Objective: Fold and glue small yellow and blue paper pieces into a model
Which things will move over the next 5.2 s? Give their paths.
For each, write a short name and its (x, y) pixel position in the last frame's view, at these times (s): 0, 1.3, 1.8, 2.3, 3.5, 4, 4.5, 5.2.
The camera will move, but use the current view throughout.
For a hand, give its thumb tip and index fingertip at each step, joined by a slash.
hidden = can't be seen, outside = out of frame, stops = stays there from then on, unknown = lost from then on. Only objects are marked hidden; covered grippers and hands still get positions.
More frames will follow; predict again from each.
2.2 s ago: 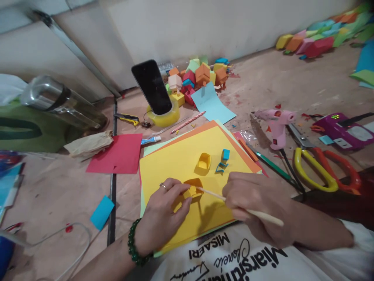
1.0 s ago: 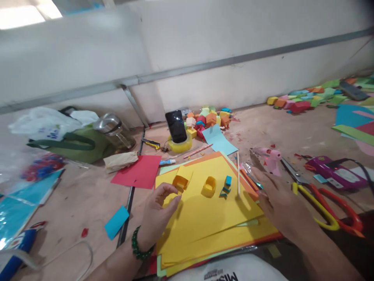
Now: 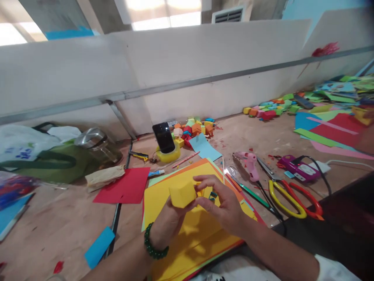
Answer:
larger yellow paper box: (182, 194) (183, 191) (170, 181) (167, 178) (166, 179) (166, 178) (167, 180) (181, 185)
pink hot glue gun: (247, 162) (247, 162) (247, 160) hidden (216, 189) (253, 156) (237, 167) (237, 167)
left hand: (201, 198)/(200, 189) (198, 198)/(194, 187) (184, 185)/(180, 178) (181, 182)/(177, 174) (180, 185)/(176, 172) (182, 184)/(175, 174) (182, 184)/(178, 177) (194, 192)/(195, 194)
right hand: (200, 197)/(199, 190) (200, 200)/(195, 193) (246, 164)/(250, 166) unknown

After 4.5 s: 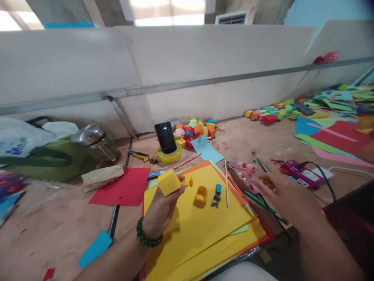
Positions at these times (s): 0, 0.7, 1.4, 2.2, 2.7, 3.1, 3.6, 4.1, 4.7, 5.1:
larger yellow paper box: (169, 183) (183, 188) (192, 184) (174, 185) (180, 188) (181, 189) (198, 196) (185, 190) (177, 177) (176, 176)
left hand: (185, 187)/(180, 179) (198, 195)/(198, 198) (199, 206)/(197, 181) (188, 189)/(181, 179) (195, 194)/(183, 178) (193, 189)/(185, 177) (200, 214)/(195, 170) (193, 198)/(190, 182) (187, 180)/(180, 173) (185, 180)/(180, 173)
right hand: (247, 180)/(249, 181) (197, 198)/(186, 194) (208, 181)/(204, 186) (204, 193)/(205, 190) (200, 196)/(202, 199) (194, 200)/(192, 192) (204, 191)/(210, 196) (219, 179)/(214, 182) (208, 204)/(209, 211) (195, 216)/(202, 202)

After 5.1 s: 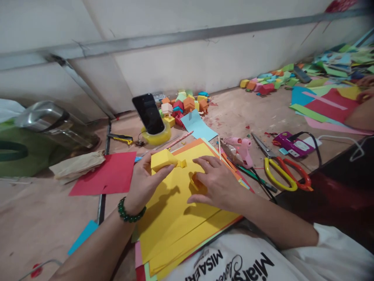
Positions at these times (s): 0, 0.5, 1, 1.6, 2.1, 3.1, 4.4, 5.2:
larger yellow paper box: (164, 160) (170, 167) (181, 177) (186, 181) (185, 181) (186, 180) (189, 181) (189, 183)
wooden stick: (220, 150) (220, 150) (220, 150) (220, 150) (227, 157) (253, 160) (232, 176) (292, 181)
left hand: (175, 164)/(168, 156) (183, 173)/(173, 162) (188, 181)/(182, 174) (191, 182)/(189, 170) (191, 182)/(189, 170) (195, 184)/(189, 169) (194, 184)/(192, 172) (195, 186)/(192, 171)
right hand: (188, 197)/(195, 183) (200, 198)/(201, 186) (204, 188)/(197, 174) (230, 159)/(219, 160) (227, 159)/(224, 163) (222, 177)/(220, 182) (217, 183)/(213, 187) (244, 162)/(237, 165)

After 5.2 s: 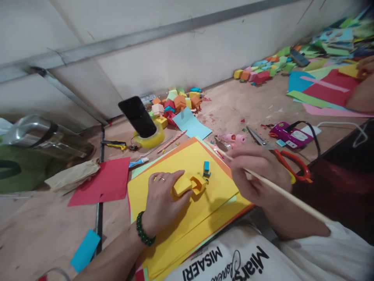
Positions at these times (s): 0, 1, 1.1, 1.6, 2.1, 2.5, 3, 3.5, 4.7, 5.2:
larger yellow paper box: (182, 186) (177, 184) (177, 183) (178, 182) (178, 183) (179, 181) (180, 180) (174, 177) (171, 176) (173, 178)
smaller yellow paper box: (198, 184) (191, 185) (191, 181) (188, 183) (188, 182) (190, 182) (190, 177) (183, 176) (180, 176) (178, 183)
wooden stick: (275, 187) (210, 162) stops
pink hot glue gun: (235, 140) (235, 140) (235, 140) (235, 140) (235, 140) (235, 140) (235, 140) (235, 140) (235, 140) (247, 135)
left hand: (189, 188)/(185, 173) (177, 175)/(179, 169) (173, 173)/(179, 168) (170, 176)/(180, 165) (174, 182)/(180, 165) (186, 188)/(183, 164) (188, 194)/(184, 168) (180, 181)/(175, 168) (175, 185)/(173, 168) (181, 189)/(177, 172)
right hand: (233, 163)/(225, 167) (195, 184)/(190, 176) (196, 181)/(190, 173) (192, 183)/(187, 175) (191, 184)/(185, 175) (190, 180)/(187, 174) (191, 184)/(184, 170) (210, 169)/(206, 158) (238, 150)/(247, 153) (237, 143)/(238, 139)

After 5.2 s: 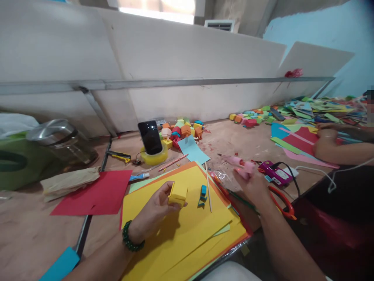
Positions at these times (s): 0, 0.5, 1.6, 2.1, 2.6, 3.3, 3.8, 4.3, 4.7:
pink hot glue gun: (241, 165) (218, 203) hidden (215, 199) (214, 205) (243, 166) (237, 168) (232, 165) (232, 155)
right hand: (232, 172)/(234, 169) (214, 215)/(204, 200) unknown

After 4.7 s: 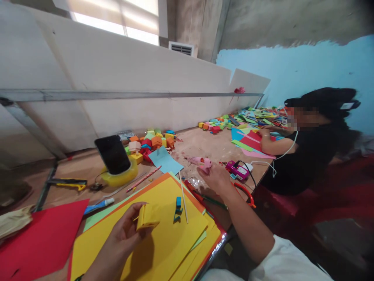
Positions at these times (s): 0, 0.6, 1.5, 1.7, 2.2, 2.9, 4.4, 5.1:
larger yellow paper box: (147, 216) (148, 217) (147, 215) (148, 216) (152, 222) (155, 225) (151, 223) (151, 222)
smaller yellow paper box: (154, 216) (155, 215) (155, 213) (157, 214) (164, 218) (165, 223) (160, 219) (160, 219)
small blue folded paper strip: (178, 215) (178, 215) (177, 218) (178, 217) (169, 216) (168, 220) (166, 214) (166, 214)
left hand: (152, 223)/(149, 208) (154, 223)/(150, 209) (154, 223)/(148, 208) (155, 224)/(150, 210) (147, 234)/(156, 213) (150, 236)/(159, 216) (153, 231)/(155, 211) (157, 229)/(155, 213)
right hand: (200, 167)/(206, 168) (204, 181)/(210, 181) (182, 221)/(182, 224) (183, 217)/(183, 223) (185, 215)/(172, 226) (179, 217)/(170, 224) (167, 217)/(168, 225) (172, 215)/(164, 223)

